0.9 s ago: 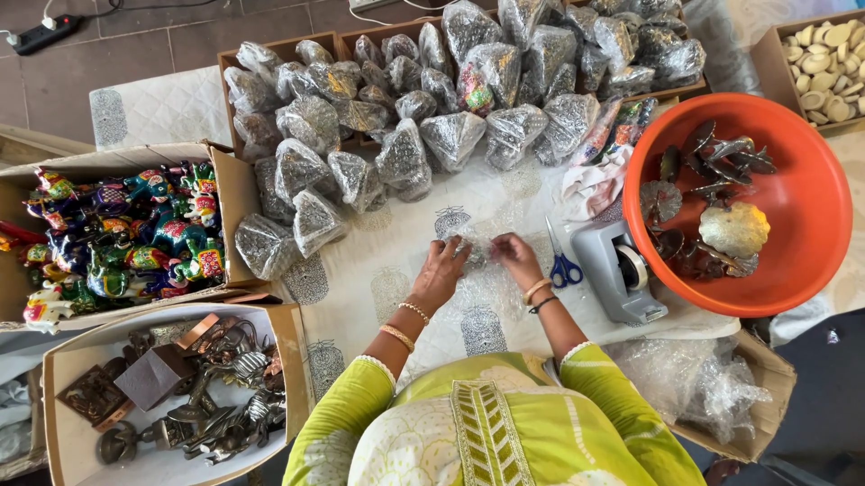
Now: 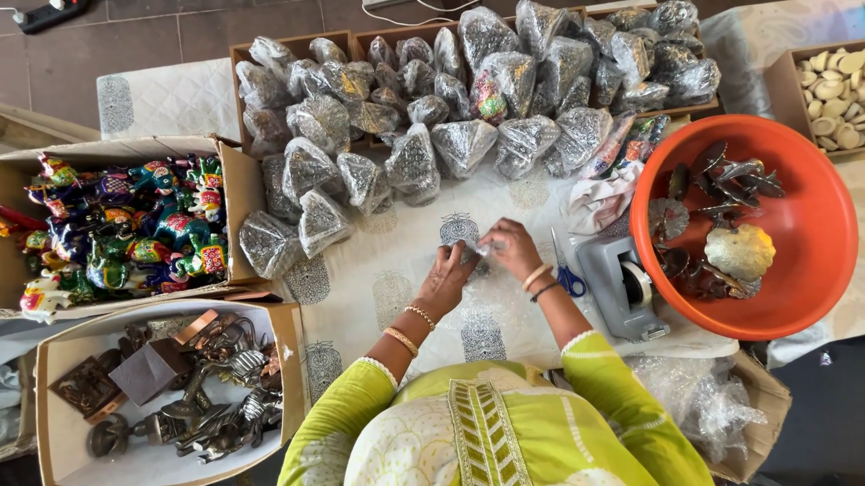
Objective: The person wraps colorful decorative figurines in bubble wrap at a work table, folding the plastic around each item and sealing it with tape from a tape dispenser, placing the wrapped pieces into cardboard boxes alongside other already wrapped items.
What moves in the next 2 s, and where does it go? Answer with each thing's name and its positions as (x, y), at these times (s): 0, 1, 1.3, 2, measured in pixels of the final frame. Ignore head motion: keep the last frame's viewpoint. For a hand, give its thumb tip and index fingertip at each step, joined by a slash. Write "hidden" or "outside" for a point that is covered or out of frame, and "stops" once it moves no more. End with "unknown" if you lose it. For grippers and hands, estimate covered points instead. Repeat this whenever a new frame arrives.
clear bubble wrap sheet: (489, 274) (479, 280) (486, 281) (465, 278)
left hand: (459, 279)/(479, 258) (465, 286)/(474, 259) (459, 281)/(477, 267) (452, 287)/(457, 267)
right hand: (484, 249)/(482, 245) (493, 273)/(484, 266) (501, 275)/(512, 279) (476, 269)/(466, 250)

